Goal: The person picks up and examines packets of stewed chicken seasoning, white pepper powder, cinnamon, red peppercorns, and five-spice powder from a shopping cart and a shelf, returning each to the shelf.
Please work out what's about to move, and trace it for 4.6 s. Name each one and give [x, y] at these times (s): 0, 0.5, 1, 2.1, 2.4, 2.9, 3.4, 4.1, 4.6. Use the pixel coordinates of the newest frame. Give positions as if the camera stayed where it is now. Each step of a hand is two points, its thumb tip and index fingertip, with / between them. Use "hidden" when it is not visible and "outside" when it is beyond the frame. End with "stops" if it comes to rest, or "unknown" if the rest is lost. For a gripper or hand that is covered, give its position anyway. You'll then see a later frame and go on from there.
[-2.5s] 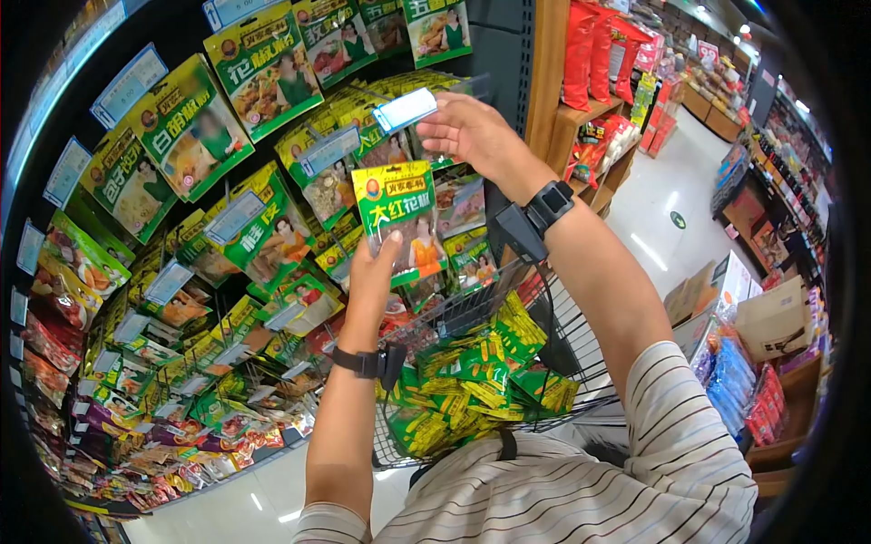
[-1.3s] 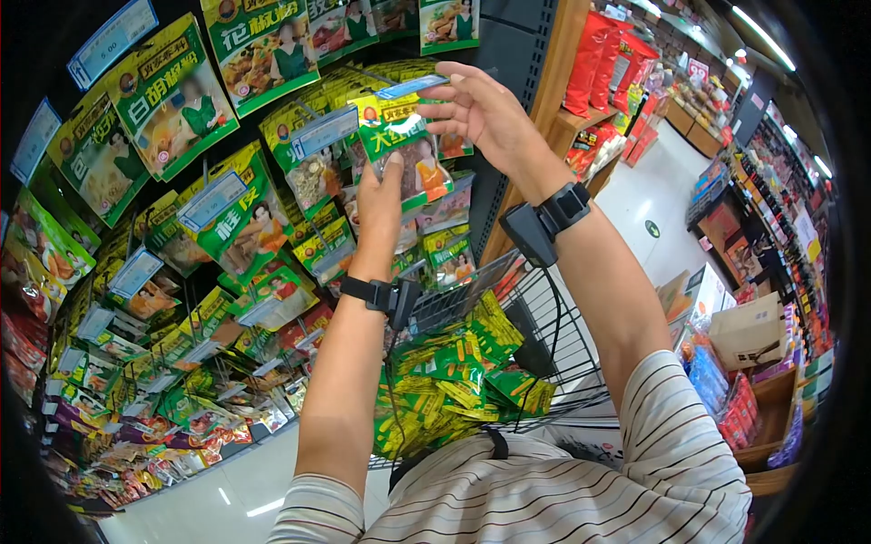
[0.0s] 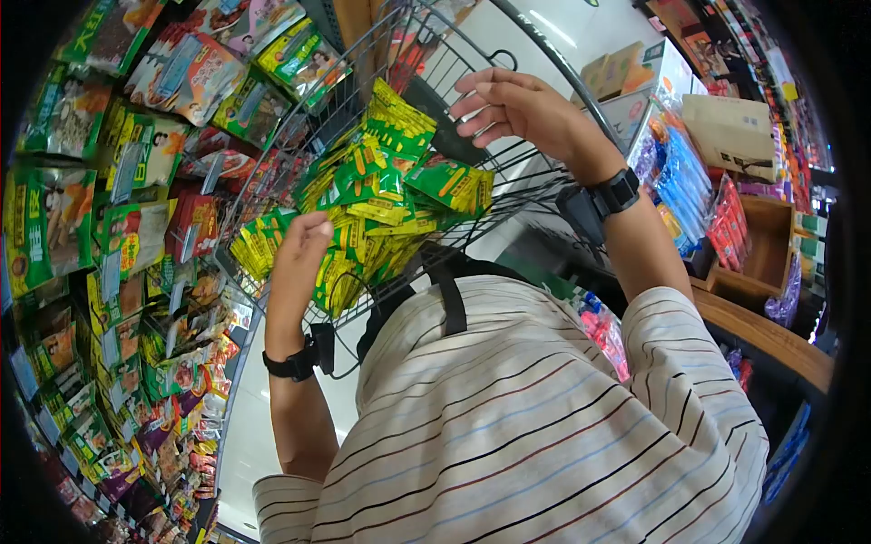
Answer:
left hand: [327, 227]/[327, 220] [457, 205]/[444, 180] [455, 216]/[452, 180] [430, 177]/[422, 169] [456, 200]/[454, 187] [448, 203]/[436, 156] [440, 160]/[433, 144] [433, 130]/[422, 129] [436, 120]/[427, 127]
right hand: [486, 85]/[461, 89] [562, 116]/[537, 120] [551, 119]/[530, 123] [496, 117]/[479, 122] [524, 138]/[508, 140] [540, 145]/[526, 149] [522, 145]/[510, 151] [535, 158]/[522, 162] [523, 152]/[511, 156]

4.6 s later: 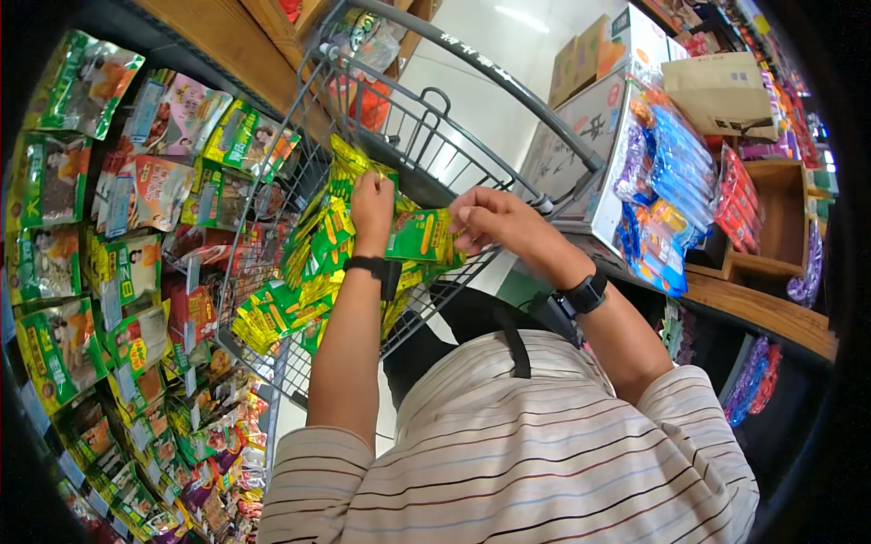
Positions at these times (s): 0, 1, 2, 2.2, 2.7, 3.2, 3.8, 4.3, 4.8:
green five-spice powder packet: [381, 188] [168, 367] [101, 425] [94, 417] [50, 419] hidden hidden hidden hidden
left hand: [385, 178]/[379, 187] [200, 415]/[193, 381] [151, 464]/[147, 437] [144, 460]/[145, 437] [97, 463]/[96, 439] unknown
right hand: [465, 212]/[455, 216] [181, 351]/[178, 343] [133, 452]/[109, 417] [136, 438]/[113, 409] [83, 449]/[59, 409] unknown

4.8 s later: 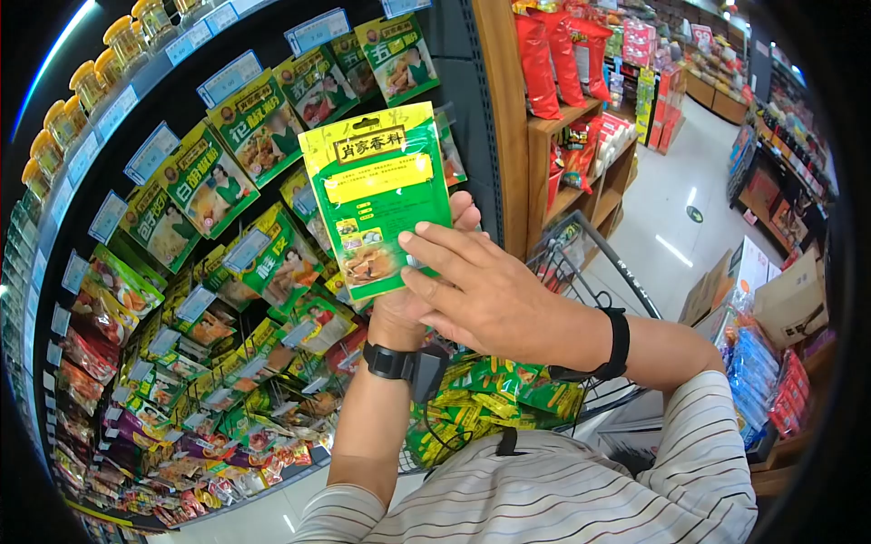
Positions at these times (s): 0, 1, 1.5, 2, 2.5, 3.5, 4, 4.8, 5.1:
green five-spice powder packet: [380, 200] [385, 108] [382, 90] [403, 69] [409, 54] [375, 67] hidden hidden hidden
blue price tag holder: [406, 5] [406, 5] outside outside outside hidden hidden hidden hidden
left hand: [388, 228]/[432, 189] [353, 106]/[355, 104] [359, 81]/[357, 83] [380, 62]/[376, 63] [393, 48]/[387, 49] [376, 85]/[371, 76] [463, 195]/[465, 183] [367, 424]/[370, 421] [453, 407]/[457, 408]
right hand: [438, 320]/[415, 275] [435, 33]/[429, 36] outside outside outside [555, 119]/[527, 117] [573, 244]/[554, 243] [536, 320]/[535, 320] [521, 329]/[519, 328]

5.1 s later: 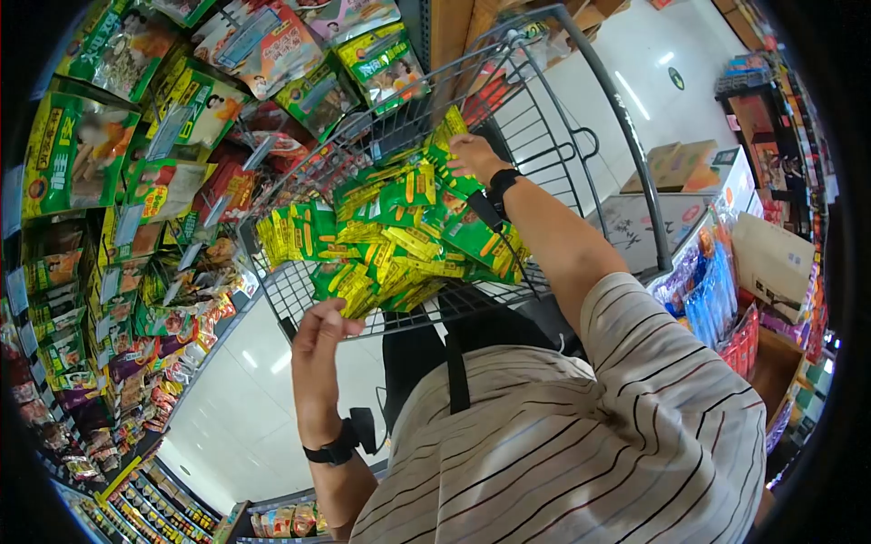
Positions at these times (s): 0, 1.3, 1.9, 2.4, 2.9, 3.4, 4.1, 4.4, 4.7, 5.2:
green five-spice powder packet: [452, 152] [327, 215] [205, 267] [166, 262] [96, 229] [67, 133] [36, 129] hidden hidden hidden
left hand: [333, 312]/[343, 304] [361, 243]/[322, 186] [216, 297]/[218, 253] [182, 307]/[184, 267] [113, 289]/[122, 236] [72, 224]/[95, 167] [77, 150]/[109, 75] [76, 153]/[112, 72] [62, 148]/[107, 52] unknown
right hand: [450, 147]/[447, 144] [373, 262]/[323, 214] [240, 275]/[244, 236] [181, 263]/[190, 260] [111, 229]/[135, 203] [101, 39]/[128, 50] [86, 309]/[44, 280] [97, 317]/[53, 291] [99, 321]/[36, 296] unknown

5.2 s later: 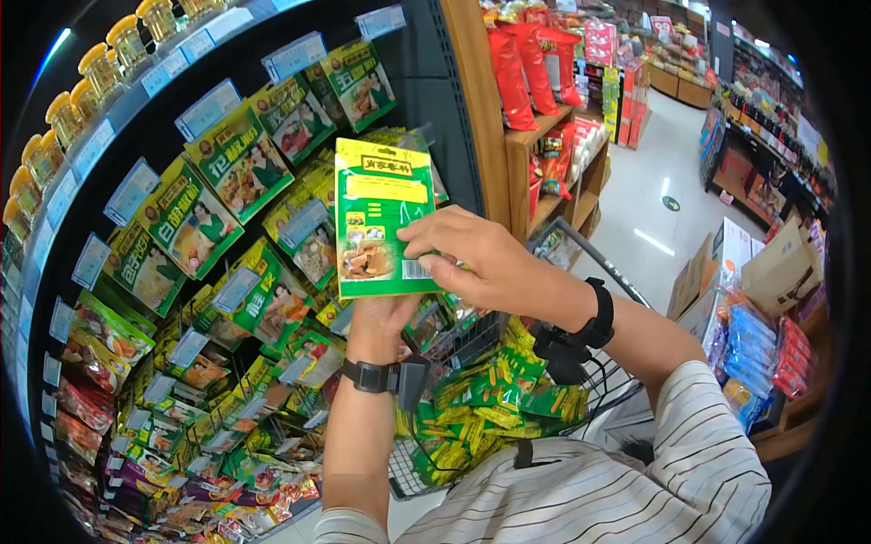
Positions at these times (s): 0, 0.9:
green five-spice powder packet: [385, 218] [381, 119]
left hand: [388, 235]/[406, 215] [357, 123]/[367, 120]
right hand: [436, 266]/[418, 254] [426, 88]/[418, 96]

